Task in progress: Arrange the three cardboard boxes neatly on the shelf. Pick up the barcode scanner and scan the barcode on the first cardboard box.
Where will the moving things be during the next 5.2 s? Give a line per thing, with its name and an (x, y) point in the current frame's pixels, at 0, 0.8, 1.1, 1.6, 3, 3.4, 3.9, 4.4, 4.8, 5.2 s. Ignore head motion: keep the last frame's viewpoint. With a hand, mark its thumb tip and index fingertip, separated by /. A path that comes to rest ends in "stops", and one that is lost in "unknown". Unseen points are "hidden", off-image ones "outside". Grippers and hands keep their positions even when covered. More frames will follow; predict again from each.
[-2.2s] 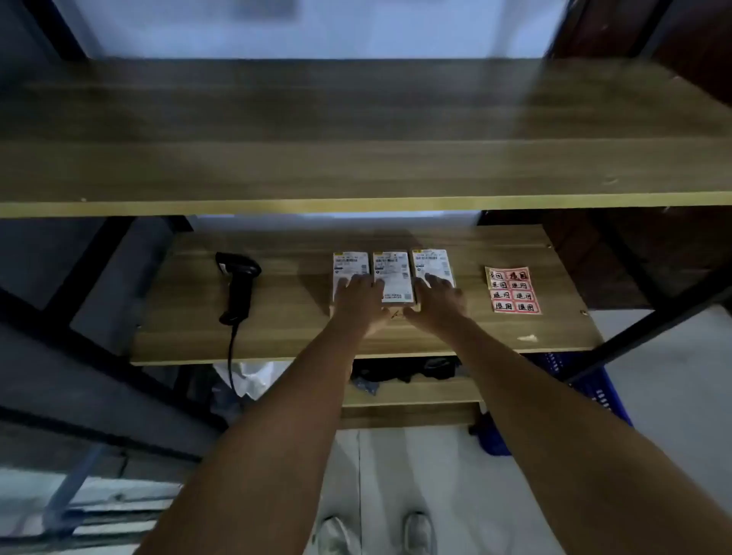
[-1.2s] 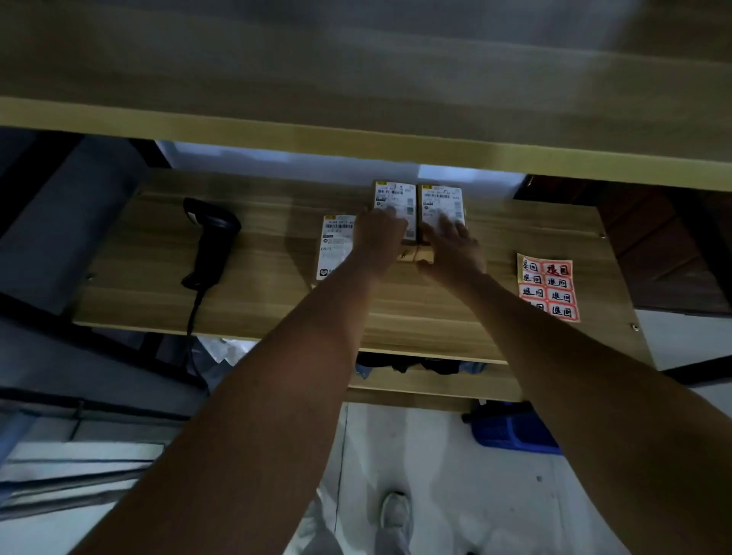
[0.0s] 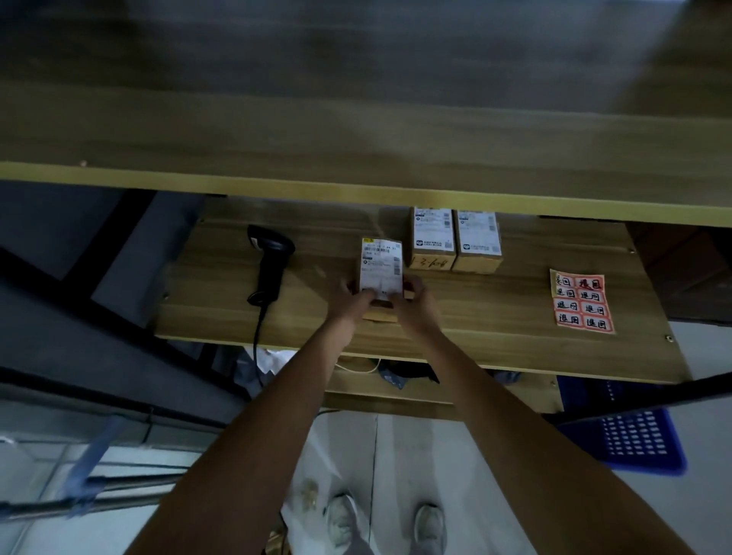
cardboard box with shipping label: (381, 272) (138, 299) (115, 299) (171, 270) (318, 280) (318, 280) (284, 284) (162, 298) (149, 298) (174, 289)
black barcode scanner: (270, 262) (268, 261) (265, 263) (309, 256) (345, 308) (346, 309) (357, 295) (293, 267) (260, 266) (268, 260)
left hand: (378, 292)/(358, 282) (208, 325)/(191, 324) (200, 333)/(190, 326) (247, 305)/(240, 296) (342, 322)/(330, 312) (342, 319)/(336, 310) (314, 313)/(299, 306) (211, 321)/(205, 321) (206, 327)/(200, 318) (223, 322)/(218, 313)
right hand: (392, 290)/(398, 276) (260, 286)/(279, 270) (256, 279)/(273, 273) (295, 268)/(295, 269) (327, 330)/(335, 325) (326, 333)/(338, 327) (344, 310)/(355, 289) (292, 282)/(294, 280) (263, 281)/(268, 277) (269, 272)/(278, 269)

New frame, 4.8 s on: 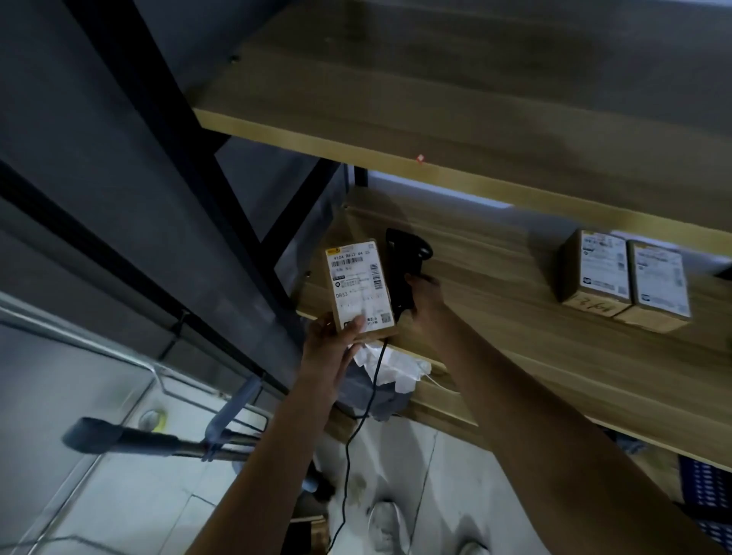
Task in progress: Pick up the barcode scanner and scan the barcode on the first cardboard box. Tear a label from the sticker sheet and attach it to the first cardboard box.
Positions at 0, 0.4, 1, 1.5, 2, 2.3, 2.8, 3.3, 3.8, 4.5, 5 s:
cardboard box with shipping label: (360, 288) (380, 286) (551, 322) (635, 362) (647, 370) (647, 370) (657, 374) stops
left hand: (366, 320)/(358, 308) (385, 319)/(373, 307) (546, 349)/(528, 340) (631, 388)/(614, 381) (637, 390)/(607, 383) (629, 388)/(605, 381) (676, 356)/(628, 318) outside outside outside outside
right hand: (403, 281)/(405, 277) (411, 274)/(416, 271) (560, 339)/(558, 330) (640, 374)/(628, 368) (655, 384)/(638, 380) (657, 383)/(639, 378) outside outside outside outside outside

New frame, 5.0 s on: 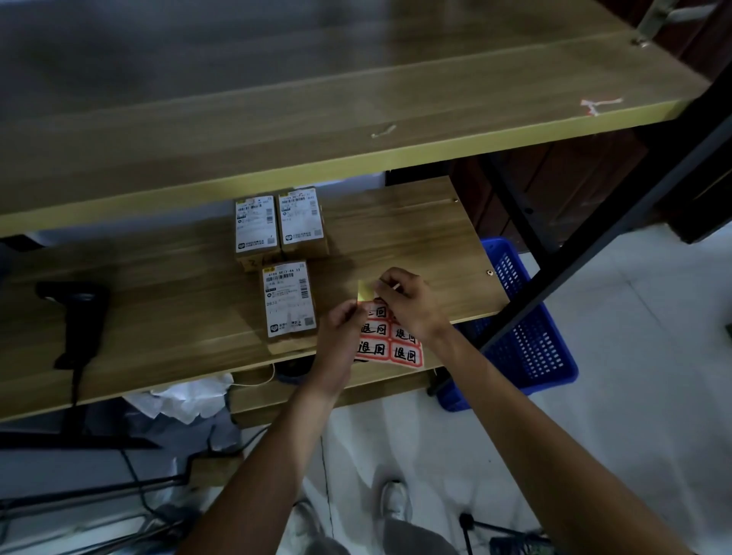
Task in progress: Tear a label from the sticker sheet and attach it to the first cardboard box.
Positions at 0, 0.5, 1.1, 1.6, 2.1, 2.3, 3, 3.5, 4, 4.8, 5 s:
red and white sticker sheet: (387, 331) (381, 330) (380, 327) (405, 288) (413, 280) (410, 272) stops
red-bordered label sticker: (379, 289) (380, 291) (394, 275) (462, 296) (473, 306) (458, 299) (422, 288) (331, 293) (299, 268) stops
left hand: (367, 304)/(379, 309) (361, 306)/(372, 314) (356, 308)/(366, 316) (389, 276)/(388, 275) (396, 262)/(390, 274) (393, 274)/(380, 264) (399, 298)/(400, 284) (313, 293)/(312, 294) (277, 264)/(278, 267) (281, 263)/(282, 276) (281, 264)/(278, 267)
right hand: (376, 281)/(379, 296) (384, 281)/(384, 296) (401, 267)/(395, 278) (462, 288)/(457, 292) (495, 302)/(479, 299) (474, 295)/(463, 292) (447, 282)/(436, 280) (345, 284)/(339, 283) (301, 264)/(302, 265) (307, 265)/(312, 263) (305, 265)/(311, 265)

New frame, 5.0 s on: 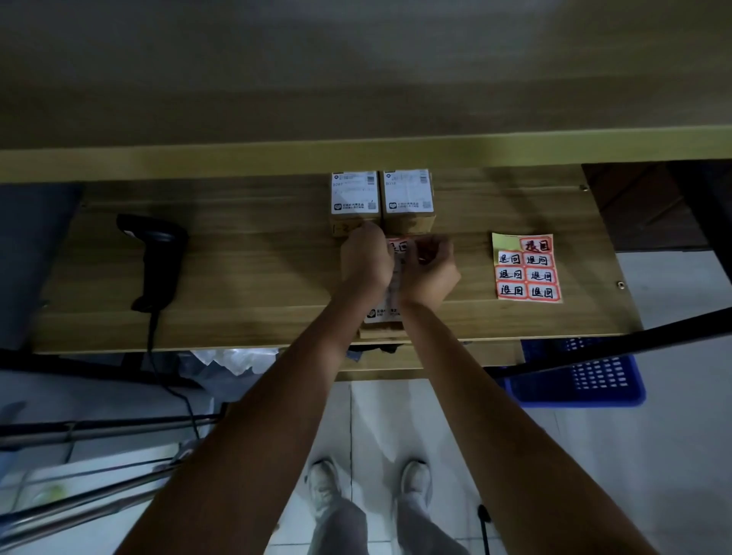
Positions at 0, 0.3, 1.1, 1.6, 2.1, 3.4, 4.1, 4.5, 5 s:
cardboard box with shipping label: (387, 288) (390, 288) (385, 310) stops
red-bordered label sticker: (400, 247) (397, 248) (387, 272) (385, 277) (384, 276) (388, 276) stops
left hand: (382, 236)/(376, 238) (378, 237)/(370, 231) (383, 267)/(359, 255) (371, 263)/(363, 262) (370, 263)/(362, 263) (373, 262)/(361, 262) stops
right hand: (412, 243)/(419, 243) (409, 244)/(415, 245) (400, 269)/(399, 267) (395, 261)/(397, 272) (399, 264)/(400, 270) (404, 267)/(402, 274) (406, 266)/(404, 268) (407, 267)/(397, 275) (389, 294)/(393, 281)

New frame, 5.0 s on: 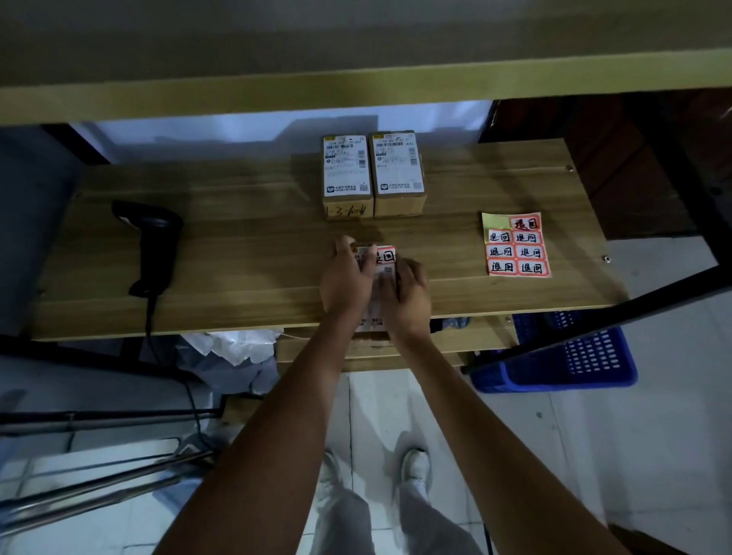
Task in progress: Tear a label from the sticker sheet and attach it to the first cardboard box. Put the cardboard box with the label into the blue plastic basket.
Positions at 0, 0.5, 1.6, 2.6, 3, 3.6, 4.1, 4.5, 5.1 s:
cardboard box with shipping label: (375, 292) (379, 292) (378, 293) (377, 293) (378, 293) (379, 291) (416, 291) (477, 335) (629, 431)
red-bordered label sticker: (384, 255) (381, 254) (380, 256) (378, 258) (378, 257) (388, 255) (430, 252) (504, 297) (653, 390)
left hand: (370, 245)/(352, 242) (366, 243)/(351, 243) (368, 242)/(355, 245) (363, 244)/(352, 243) (360, 243)/(355, 248) (365, 283)/(363, 277) (403, 298)/(385, 281) (464, 344)/(460, 330) (618, 444)/(622, 434)
right hand: (383, 271)/(387, 260) (383, 245)/(390, 247) (391, 245)/(391, 254) (390, 244)/(387, 260) (391, 244)/(390, 260) (391, 284)/(385, 289) (433, 302)/(436, 281) (494, 352)/(495, 334) (650, 446)/(640, 418)

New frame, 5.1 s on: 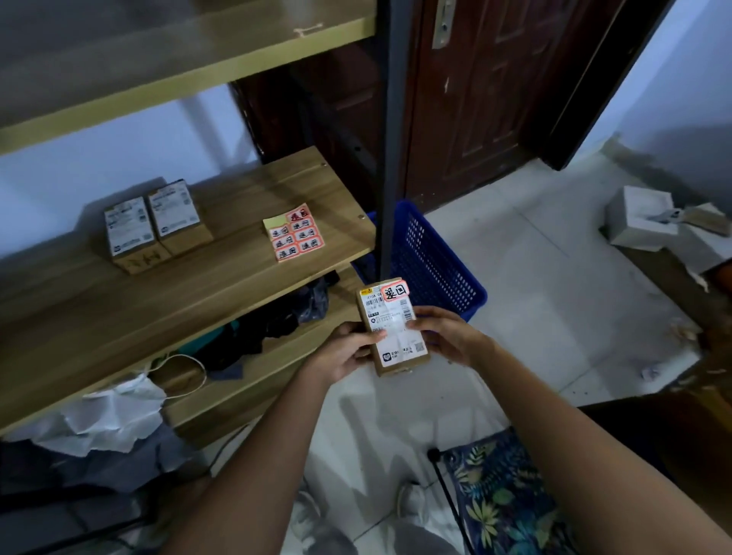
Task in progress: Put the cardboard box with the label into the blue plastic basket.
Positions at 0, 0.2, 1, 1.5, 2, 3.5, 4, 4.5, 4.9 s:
cardboard box with shipping label: (393, 326) (424, 317) (437, 262) (437, 252) (450, 269) hidden (388, 332) hidden hidden
red-bordered label sticker: (395, 291) (425, 283) (441, 235) (435, 227) (447, 249) hidden (390, 328) hidden hidden
left hand: (387, 338)/(391, 330) (418, 327)/(416, 319) (433, 269)/(424, 267) (432, 260)/(429, 259) (447, 276)/(442, 278) unknown
right hand: (406, 329)/(403, 314) (437, 319)/(434, 308) (448, 259)/(450, 256) (447, 245)/(448, 246) (461, 264)/(463, 261) unknown

